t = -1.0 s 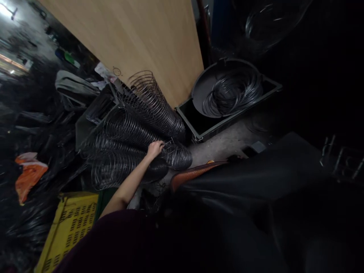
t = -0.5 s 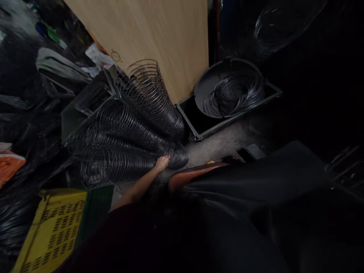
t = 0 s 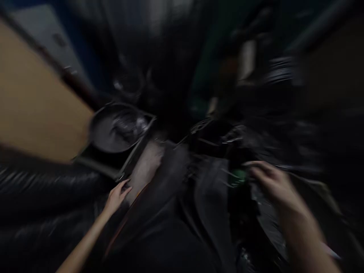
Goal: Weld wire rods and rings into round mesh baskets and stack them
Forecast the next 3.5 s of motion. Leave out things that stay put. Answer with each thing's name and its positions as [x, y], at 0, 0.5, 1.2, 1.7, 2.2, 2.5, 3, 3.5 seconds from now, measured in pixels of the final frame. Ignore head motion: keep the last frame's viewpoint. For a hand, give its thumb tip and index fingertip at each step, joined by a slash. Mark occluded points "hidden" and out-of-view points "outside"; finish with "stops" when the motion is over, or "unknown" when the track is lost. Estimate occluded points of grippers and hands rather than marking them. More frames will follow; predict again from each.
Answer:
round wire mesh basket frame: [194, 159] [199, 164] [201, 168] [202, 170] stops
wire ring with crossbar: hidden hidden hidden [282, 127] [265, 119] [231, 167] [204, 169] [202, 171]
left hand: [132, 186]/[132, 179] [192, 148]/[192, 148] [192, 150]/[191, 145] [191, 145]/[191, 142] [187, 133]/[188, 131] [191, 131]/[195, 131] [191, 144]/[194, 139] [198, 161]/[190, 144]
right hand: [239, 169]/[231, 169] [298, 80]/[300, 74] [323, 73]/[312, 69] [327, 100]/[313, 98] [294, 107]/[287, 100] [259, 138]/[253, 136] [223, 149]/[219, 147] [222, 156]/[221, 147]

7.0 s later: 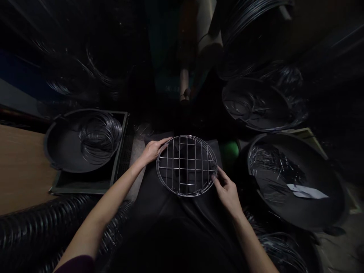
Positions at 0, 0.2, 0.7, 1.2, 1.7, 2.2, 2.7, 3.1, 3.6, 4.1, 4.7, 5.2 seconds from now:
round wire mesh basket frame: [187, 165] [187, 160] [189, 162] [188, 161] [186, 162] [186, 161] [180, 160] [175, 160] [189, 148] [189, 151] [190, 149] [185, 132]
wire ring with crossbar: [187, 166] [187, 161] [189, 163] [188, 162] [186, 162] [186, 161] [180, 161] [174, 161] [189, 148] [189, 152] [190, 150] [185, 133]
plain wire ring: [187, 165] [187, 160] [187, 164] [187, 164] [185, 164] [186, 163] [184, 161] [183, 159] [200, 144] [192, 147] [193, 145] [185, 124]
short wire rod: hidden hidden hidden hidden hidden hidden hidden hidden hidden [273, 161] [195, 156] [183, 134]
right hand: [212, 174]/[213, 164] [209, 174]/[211, 165] [200, 192]/[207, 175] [221, 177]/[218, 166] [211, 175]/[213, 162] [205, 190]/[209, 174] [240, 178]/[239, 168] [269, 154]/[271, 155] [263, 158]/[264, 155] [266, 157]/[268, 155] [199, 161]/[196, 158] [190, 141]/[181, 135]

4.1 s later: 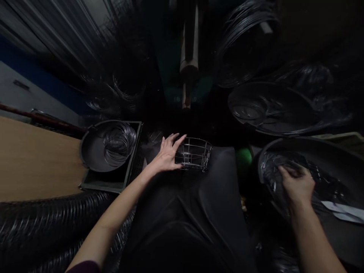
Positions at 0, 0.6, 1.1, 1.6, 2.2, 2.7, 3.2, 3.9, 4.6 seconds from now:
round wire mesh basket frame: [192, 154] [192, 152] [184, 134] [186, 127] [185, 118] [186, 116] [184, 114] [182, 112] [183, 131]
wire ring with crossbar: [192, 155] [192, 153] [184, 135] [186, 128] [185, 121] [186, 121] [184, 119] [183, 120] [183, 134]
plain wire ring: [192, 149] [192, 147] [184, 128] [186, 121] [184, 112] [186, 109] [183, 108] [182, 105] [183, 126]
short wire rod: [291, 169] [193, 157] [182, 137] [184, 131] [184, 117] hidden hidden hidden hidden
left hand: [186, 166]/[187, 136] [182, 161]/[188, 140] [174, 147]/[176, 124] [176, 140]/[179, 119] [177, 129]/[180, 108] [178, 124]/[179, 103] [178, 115]/[179, 95] [168, 119]/[156, 100] [178, 142]/[179, 122]
right hand: [281, 164]/[285, 163] [196, 161]/[194, 160] [188, 143]/[180, 138] [190, 136]/[183, 131] [190, 124]/[183, 117] [195, 115]/[198, 116] [193, 102]/[198, 106] [232, 144]/[222, 147] [183, 136]/[184, 137]

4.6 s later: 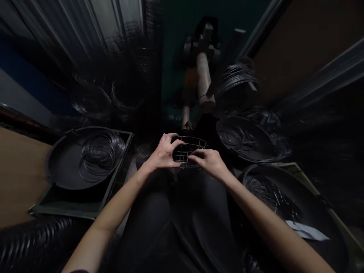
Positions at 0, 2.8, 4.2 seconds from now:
round wire mesh basket frame: [188, 152] [189, 126] [187, 154]
wire ring with crossbar: [188, 155] [186, 130] [187, 158]
plain wire ring: [188, 148] [192, 120] [188, 149]
left hand: [182, 163]/[184, 143] [180, 142]/[169, 115] [182, 164]/[184, 147]
right hand: [188, 158]/[188, 159] [257, 197]/[256, 195] [191, 163]/[187, 156]

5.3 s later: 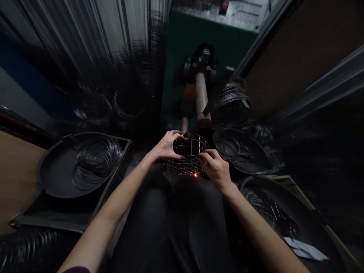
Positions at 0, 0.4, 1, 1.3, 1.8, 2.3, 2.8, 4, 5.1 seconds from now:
round wire mesh basket frame: [187, 154] [185, 149] [184, 143] [177, 149] [181, 154] [187, 155] [188, 154] [185, 149] [184, 137]
wire ring with crossbar: [187, 159] [185, 154] [184, 150] [178, 154] [181, 158] [187, 159] [188, 158] [185, 154] [181, 145]
plain wire ring: [187, 148] [185, 142] [184, 136] [177, 143] [181, 149] [187, 150] [188, 149] [186, 142] [187, 131]
left hand: [182, 158]/[184, 140] [183, 148]/[183, 131] [170, 151]/[162, 128] [168, 154]/[161, 131] [178, 164]/[179, 145] [182, 163]/[182, 148] [186, 163]/[183, 146] [177, 150]/[179, 129] [172, 151]/[165, 126]
right hand: [199, 156]/[197, 153] [197, 146]/[198, 146] [213, 189]/[211, 197] [210, 189]/[206, 180] [182, 161]/[180, 154] [190, 163]/[186, 155] [190, 161]/[186, 153] [197, 147]/[200, 148] [253, 207]/[254, 207]

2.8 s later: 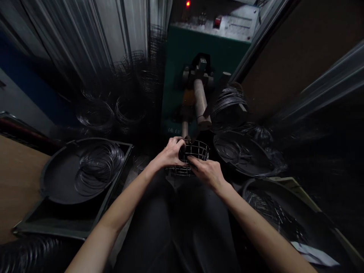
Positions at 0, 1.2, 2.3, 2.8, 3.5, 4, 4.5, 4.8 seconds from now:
round wire mesh basket frame: [189, 158] [186, 153] [185, 141] [186, 140] [188, 167] [189, 160] stops
wire ring with crossbar: [189, 162] [186, 158] [182, 148] [183, 147] [188, 171] [189, 164] [188, 160] [188, 164]
plain wire ring: [189, 152] [186, 145] [187, 135] [189, 135] [188, 162] [189, 155] stops
short wire rod: hidden hidden hidden hidden [198, 177] [189, 164] [188, 157] [194, 160]
left hand: [188, 166]/[184, 150] [178, 154]/[179, 133] [174, 155]/[166, 130] [174, 155]/[167, 130] [182, 177]/[186, 157] [183, 169]/[185, 152] [184, 162]/[186, 145] [184, 160]/[186, 143]
right hand: [191, 164]/[187, 157] [198, 151]/[201, 152] [257, 211]/[258, 211] [270, 212]/[273, 215] [207, 181]/[204, 181] [192, 168]/[187, 162] [193, 161]/[187, 155] [196, 159]/[194, 156]

